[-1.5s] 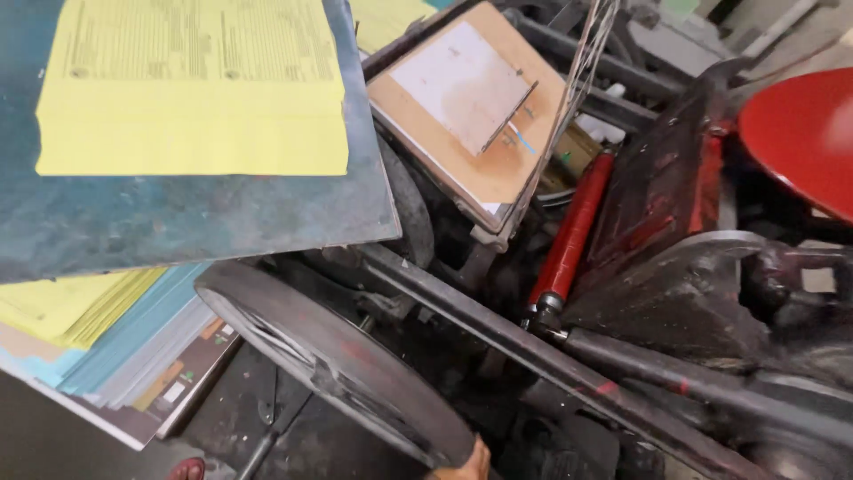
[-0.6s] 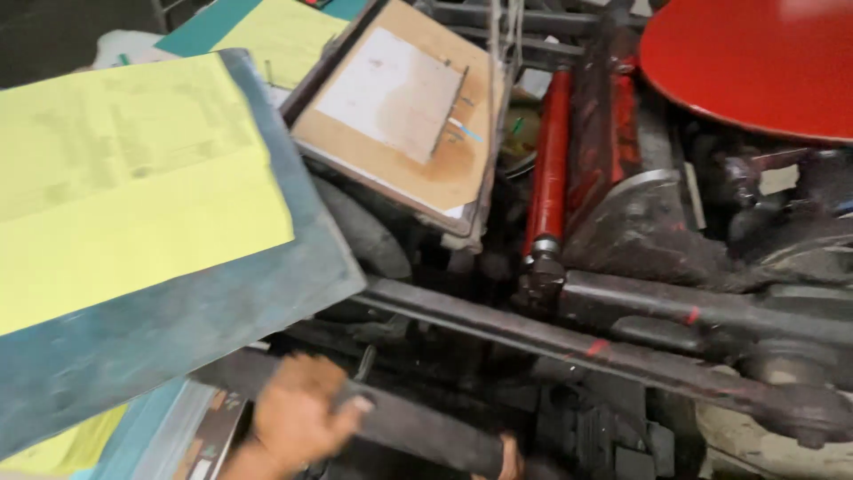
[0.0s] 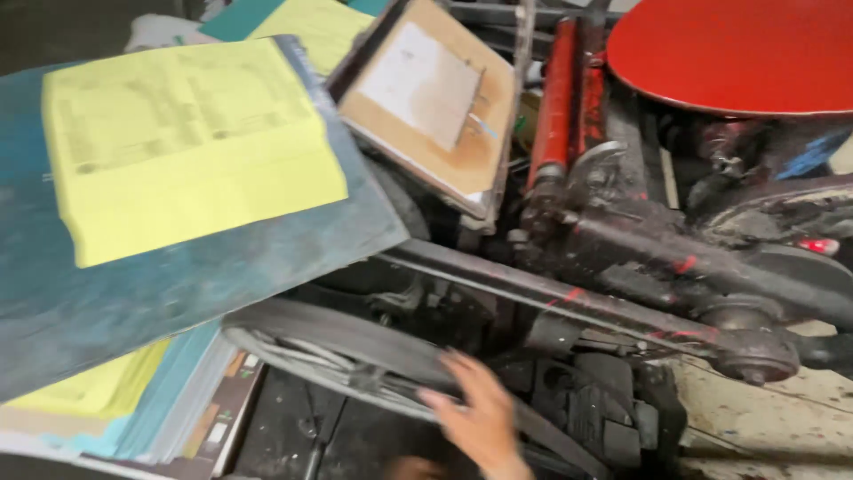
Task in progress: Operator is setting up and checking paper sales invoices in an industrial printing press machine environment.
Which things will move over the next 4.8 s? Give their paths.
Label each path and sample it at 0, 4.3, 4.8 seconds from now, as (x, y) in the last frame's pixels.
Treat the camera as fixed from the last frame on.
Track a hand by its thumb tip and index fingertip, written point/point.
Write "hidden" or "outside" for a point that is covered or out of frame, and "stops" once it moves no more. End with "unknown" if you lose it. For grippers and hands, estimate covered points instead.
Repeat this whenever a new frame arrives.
dark metal spoked flywheel: (393, 380) (385, 303) (385, 303)
left hand: (354, 477)/(341, 464) outside unknown
right hand: (425, 395)/(446, 357) outside (77, 118)/(89, 129)

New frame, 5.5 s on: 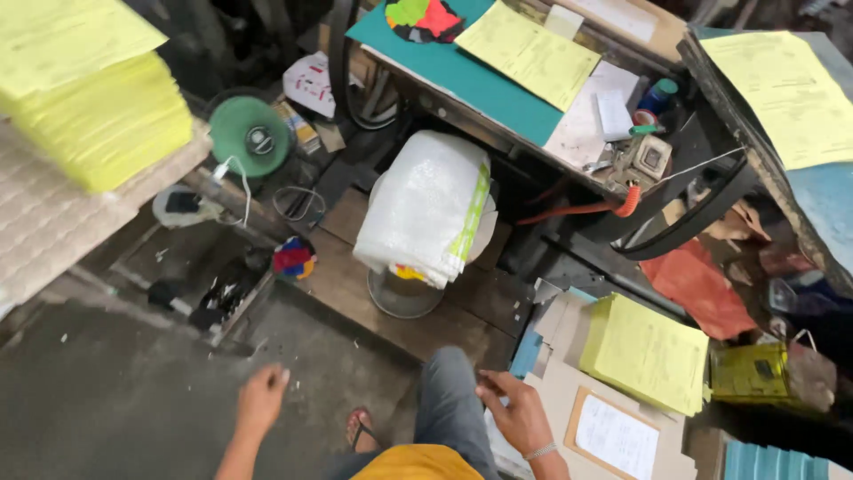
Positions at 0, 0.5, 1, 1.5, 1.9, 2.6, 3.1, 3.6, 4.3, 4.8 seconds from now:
multicoloured patchwork rag: (424, 17) (424, 17) (424, 17) (413, 49) (412, 60) (402, 72) (397, 83) (411, 86) (420, 98) (397, 103)
left hand: (287, 374)/(278, 371) (404, 195)/(399, 176) (410, 120)/(406, 103) (405, 103)/(396, 75) (402, 103)/(393, 89) (394, 102)/(391, 93) (381, 96)/(375, 87) (397, 92)/(413, 78) (402, 78)/(416, 95) (386, 79)/(389, 90)
right hand: (477, 388)/(483, 371) (509, 270)/(513, 259) (519, 212)/(524, 214) (533, 197)/(532, 211) (536, 196)/(540, 202) (529, 200)/(533, 208) (542, 200)/(541, 211) (508, 154)/(509, 154) (425, 123)/(428, 119) (414, 128)/(421, 128)

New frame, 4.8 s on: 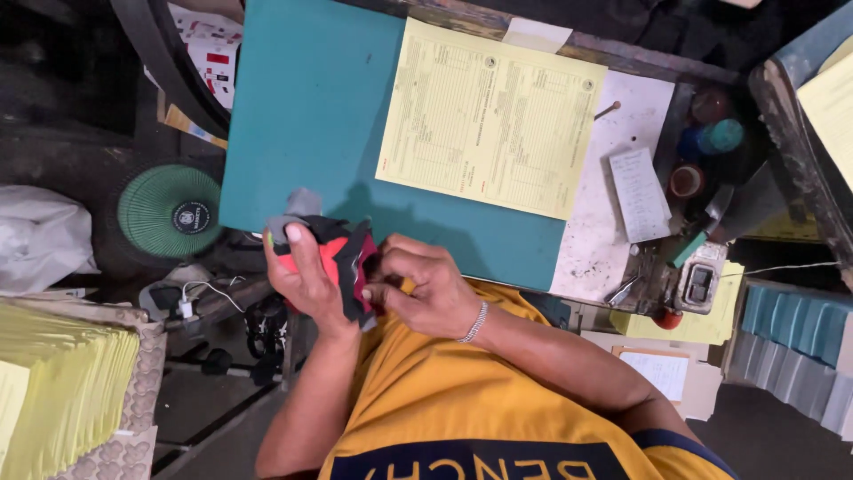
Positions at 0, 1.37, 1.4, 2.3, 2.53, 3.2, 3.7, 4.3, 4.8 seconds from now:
multicoloured patchwork rag: (327, 260) (286, 162) (286, 162) (286, 162) (286, 162) (286, 162) (286, 162) (299, 153) (288, 169)
yellow invoice sheet: (489, 119) (489, 119) (489, 119) (495, 133) (500, 149) (455, 149) (463, 147) (463, 146) (506, 201)
yellow invoice sheet: (829, 113) outside outside (852, 182) stops
left hand: (289, 225)/(302, 213) (438, 213)/(405, 122) (436, 213)/(403, 123) (405, 200)/(418, 168) (418, 229)/(429, 206) (354, 219)/(353, 203) (308, 202)/(306, 181) (316, 145)/(293, 150) (410, 112)/(424, 80)
right hand: (370, 295)/(380, 286) outside outside (792, 271)/(812, 259) (584, 269)/(569, 269) (591, 166)/(589, 159) (570, 185)/(590, 161) (570, 187)/(589, 159) (576, 124)/(573, 97)

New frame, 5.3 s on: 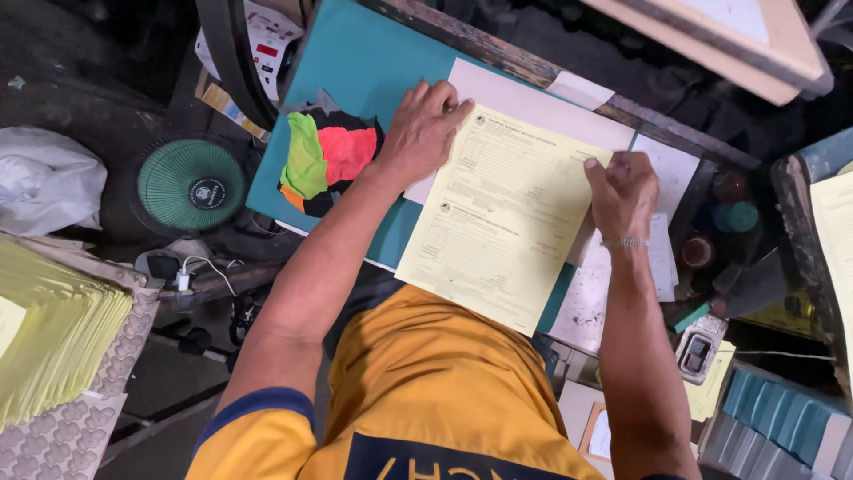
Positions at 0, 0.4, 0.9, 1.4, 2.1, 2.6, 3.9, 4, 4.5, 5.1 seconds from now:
yellow invoice sheet: (504, 216) (485, 219) (489, 218) (531, 187) (532, 193) (536, 202) (589, 186) (589, 188) (592, 191) (633, 176)
left hand: (452, 129)/(471, 103) (450, 130)/(468, 101) (452, 128)/(471, 100) (463, 112)/(468, 68) (473, 147)/(494, 115) (464, 148)/(490, 115) (507, 167)/(534, 139) (506, 167)/(534, 138) (511, 153)/(546, 122) (501, 177)/(540, 149)
right hand: (590, 163)/(606, 155) (579, 184)/(587, 193) (576, 204)/(583, 207) (619, 176)/(630, 177) (590, 197)/(595, 201) (574, 233)/(578, 231) (610, 239)/(608, 245) (607, 244)/(606, 249) (644, 243)/(658, 247) (629, 245)/(645, 241)

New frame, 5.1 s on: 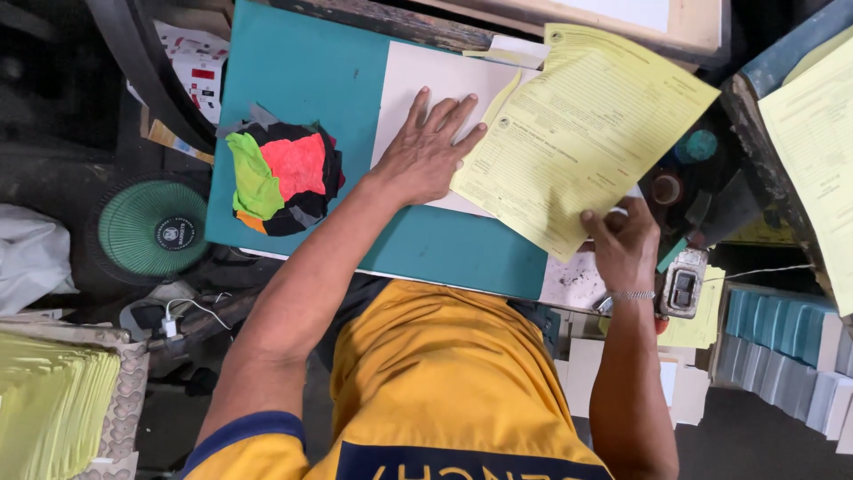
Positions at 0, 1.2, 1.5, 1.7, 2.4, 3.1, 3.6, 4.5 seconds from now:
yellow invoice sheet: (580, 136) (588, 156) (590, 177) (587, 180) (590, 194) (683, 326) (545, 203) (646, 265)
left hand: (450, 162)/(482, 127) (460, 172)/(485, 149) (460, 171)/(484, 149) (460, 162)/(473, 153) (550, 219)/(550, 207) (614, 328)/(653, 259) (534, 168)/(526, 182) (677, 350)/(664, 232)
right hand: (588, 206)/(603, 199) (560, 257)/(597, 233) (547, 276)/(582, 252) (548, 275)/(580, 250) (525, 291)/(567, 221) (746, 287)/(768, 273) (538, 305)/(571, 267) (691, 247)/(655, 244)

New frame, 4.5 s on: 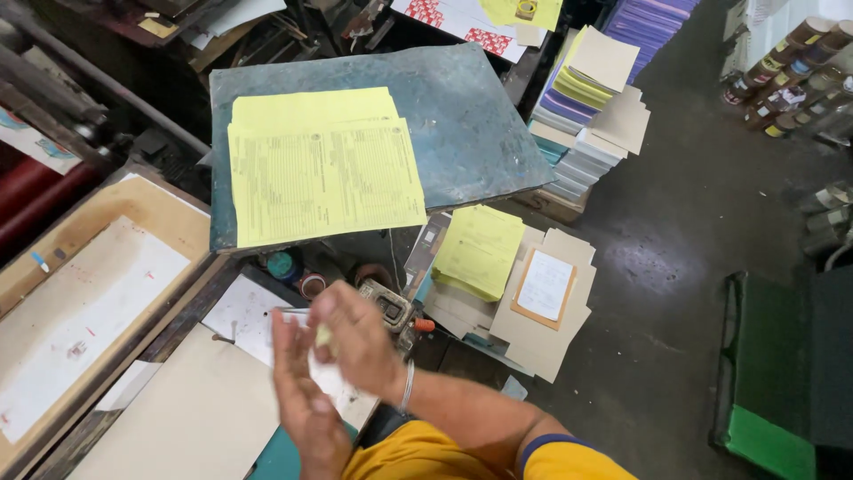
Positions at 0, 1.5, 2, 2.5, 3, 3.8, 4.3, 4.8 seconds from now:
yellow invoice sheet: (327, 181) (327, 181) (327, 181) (327, 181) (362, 170) (152, 248) (81, 248) (46, 274)
left hand: (329, 398)/(293, 323) outside outside/(125, 474) (190, 428)/(146, 420) (315, 311)/(302, 286) outside unknown
right hand: (326, 301)/(315, 320) (474, 140)/(469, 137) (349, 267)/(330, 258) (341, 225)/(342, 217) (385, 208)/(379, 194) (287, 229)/(269, 231) (202, 216)/(201, 218) (176, 253)/(159, 218)

